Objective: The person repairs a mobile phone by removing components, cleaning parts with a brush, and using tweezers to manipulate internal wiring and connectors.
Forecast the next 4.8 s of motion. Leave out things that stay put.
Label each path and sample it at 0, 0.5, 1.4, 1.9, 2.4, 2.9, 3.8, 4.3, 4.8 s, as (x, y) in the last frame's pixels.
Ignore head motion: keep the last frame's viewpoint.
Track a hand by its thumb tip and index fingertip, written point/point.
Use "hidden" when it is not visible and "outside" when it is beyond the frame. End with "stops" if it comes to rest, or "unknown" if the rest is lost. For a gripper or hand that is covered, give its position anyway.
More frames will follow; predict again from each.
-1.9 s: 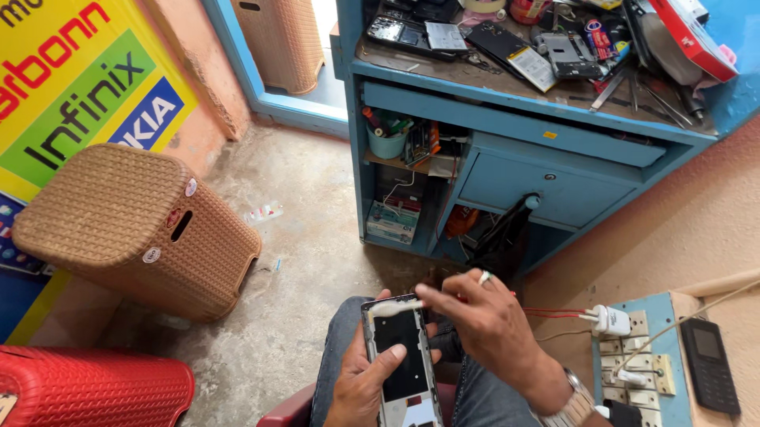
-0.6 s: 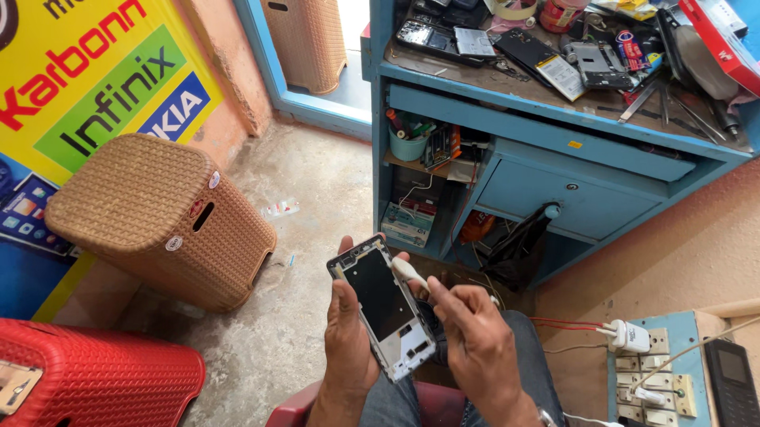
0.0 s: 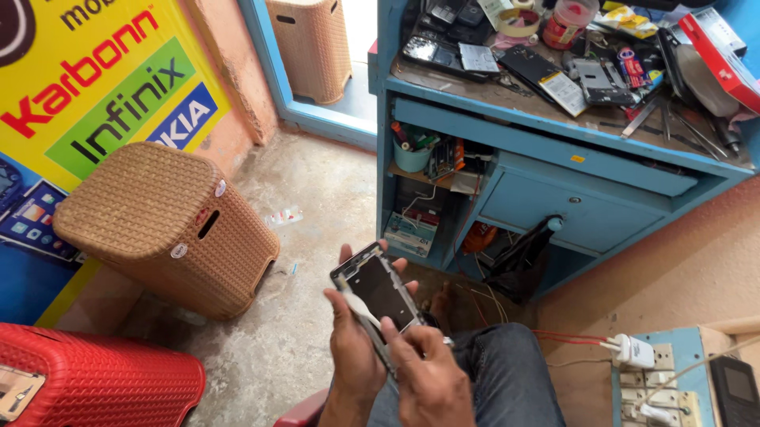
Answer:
opened smartphone frame: (378, 302) (363, 293) (385, 311) (414, 354) (432, 372) (434, 373) (421, 348) (423, 349) (432, 366)
red and white toothbrush: (387, 342) (425, 383) (448, 308) (480, 282) (488, 298) (489, 299) (629, 89) (593, 76) (593, 76)
metal tweezers: (665, 122) (665, 122) (665, 122) (665, 122) (665, 122) (665, 122) hidden hidden (695, 133)
left hand: (330, 290)/(352, 244) (308, 272)/(326, 228) (328, 286)/(349, 243) (363, 311)/(391, 279) (385, 331)/(418, 302) (389, 335)/(422, 304) (399, 321)/(410, 305) (415, 334)/(421, 307) (422, 338)/(424, 306)
right hand: (414, 334)/(396, 296) (436, 394)/(430, 375) (447, 339)/(432, 310) (470, 300)/(474, 270) (459, 324)/(449, 311) (460, 323)/(450, 313) (616, 107)/(629, 86) (663, 122)/(680, 115) (700, 133)/(698, 132)

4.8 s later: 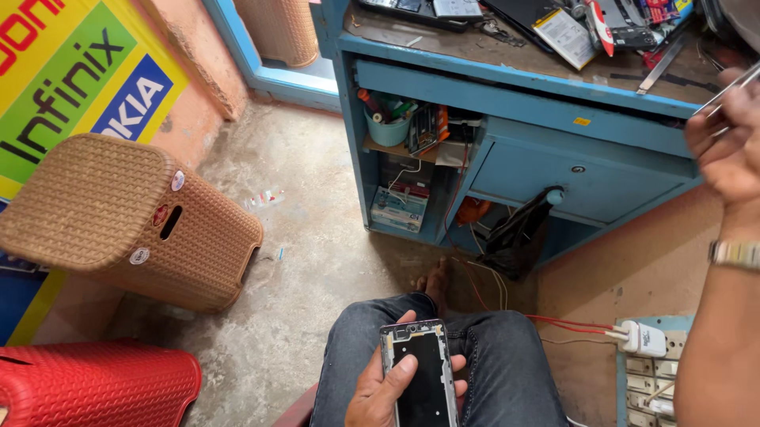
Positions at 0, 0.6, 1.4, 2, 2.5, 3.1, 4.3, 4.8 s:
opened smartphone frame: (419, 382) (422, 389) (421, 398) (420, 403) (417, 407) (421, 409) (386, 389) (384, 375)
metal tweezers: (727, 93) (502, 369) (489, 409) (490, 415) (489, 410) (491, 416) (560, 355) (700, 67)
left hand: (406, 354)/(410, 312) (410, 366)/(411, 323) (410, 375)/(411, 332) (409, 381)/(412, 335) (410, 389)/(412, 344) (410, 388)/(411, 345) (392, 366)/(395, 334) (450, 282)/(445, 266)
right hand: (729, 90)/(727, 88) (458, 354)/(456, 338) (441, 370)/(447, 355) (441, 375)/(446, 363) (440, 377)/(443, 366) (440, 379)/(442, 366) (511, 326)/(496, 312) (664, 87)/(684, 100)

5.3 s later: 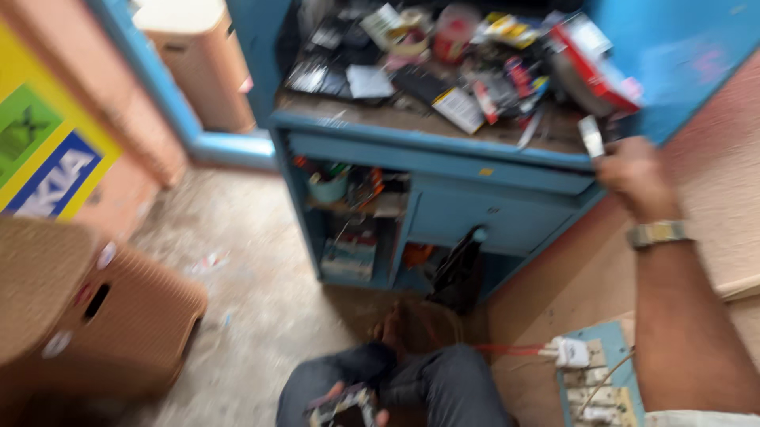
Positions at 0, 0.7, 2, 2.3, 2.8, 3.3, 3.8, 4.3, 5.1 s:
opened smartphone frame: (344, 412) outside outside outside outside outside outside outside outside
metal tweezers: (593, 139) outside outside outside outside outside outside outside outside
left hand: (361, 371)/(359, 346) (360, 426)/(362, 379) outside/(365, 385) outside/(367, 390) outside/(368, 391) outside/(368, 392) outside/(367, 390) outside/(370, 393) outside/(359, 398)
right hand: (600, 157)/(598, 159) (421, 412)/(419, 392) (419, 417)/(420, 400) (416, 421)/(415, 405) (415, 417)/(411, 406) (427, 405)/(421, 397) (421, 416)/(422, 404) (431, 410)/(430, 402) (374, 426)/(377, 409)

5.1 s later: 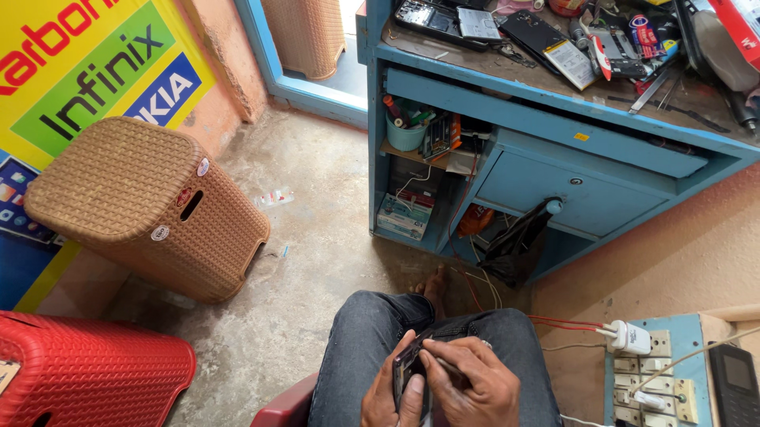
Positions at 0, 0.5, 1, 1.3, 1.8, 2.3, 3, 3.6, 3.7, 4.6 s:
opened smartphone frame: (412, 385) (414, 384) (409, 386) (420, 392) (422, 396) (424, 399) (426, 401) stops
metal tweezers: (449, 365) (448, 375) (543, 371) (531, 360) (490, 383) (487, 386) (491, 391) (498, 384) (501, 386) (496, 380)
left hand: (415, 374)/(407, 337) (419, 375)/(410, 335) (396, 363)/(403, 323) (409, 368)/(414, 330) (416, 374)/(417, 340) (417, 381)/(419, 346) (418, 380)/(420, 347) (419, 384)/(424, 347) stops
right hand: (425, 358)/(430, 343) (437, 373)/(442, 373) (551, 350)/(527, 350) (545, 344)/(512, 345) (457, 373)/(457, 352) (452, 375)/(454, 356) (458, 378)/(459, 359) (465, 374)/(461, 358) (468, 375)/(465, 359) (462, 374)/(456, 361)

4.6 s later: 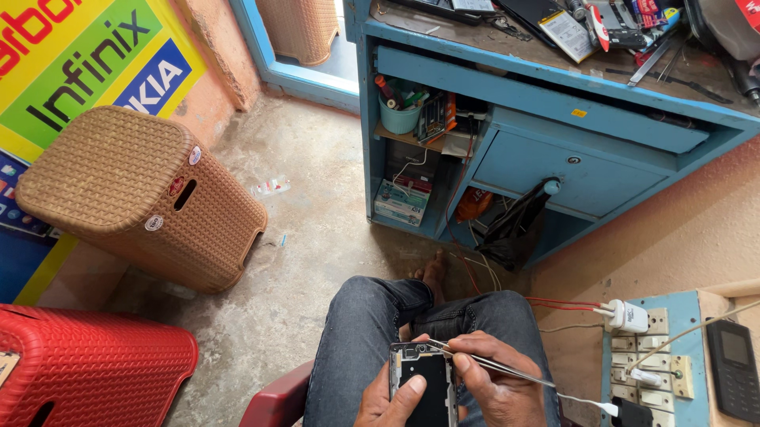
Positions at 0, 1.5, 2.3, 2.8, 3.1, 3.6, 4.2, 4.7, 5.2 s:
metal tweezers: (493, 364) (475, 389) (461, 392) (477, 384) (477, 384) (451, 389) (459, 354) (455, 365) (537, 312)
right hand: (458, 359)/(453, 347) (449, 370)/(453, 354) (435, 369)/(443, 357) (442, 363)/(449, 350) (439, 362)/(447, 349) (429, 361)/(437, 354) (438, 352)/(435, 334) (439, 340)/(446, 332) (500, 313)/(502, 312)

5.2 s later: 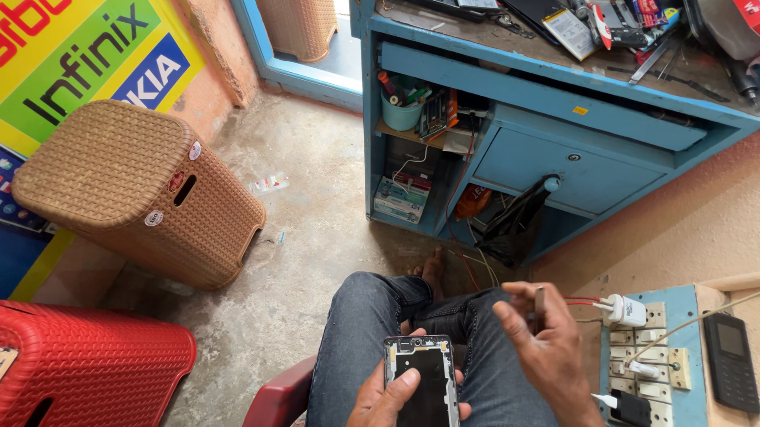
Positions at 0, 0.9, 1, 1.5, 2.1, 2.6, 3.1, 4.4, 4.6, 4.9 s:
metal tweezers: (538, 308) (476, 319) (489, 311) (473, 351) (467, 371) (459, 376) (464, 377) (462, 379) (461, 381) (464, 375)
left hand: (410, 370)/(418, 330) (420, 372)/(428, 334) (419, 371)/(425, 333) (421, 361)/(417, 327) (424, 367)/(421, 334) (422, 370)/(420, 334) stops
right hand: (501, 310)/(503, 309) (447, 326)/(443, 335) (461, 318)/(452, 325) (480, 340)/(457, 345) (448, 363)/(449, 354) (442, 370)/(440, 365) (442, 367)/(444, 361) (449, 371)/(449, 364) (451, 372)/(451, 365) (454, 366)/(452, 362)

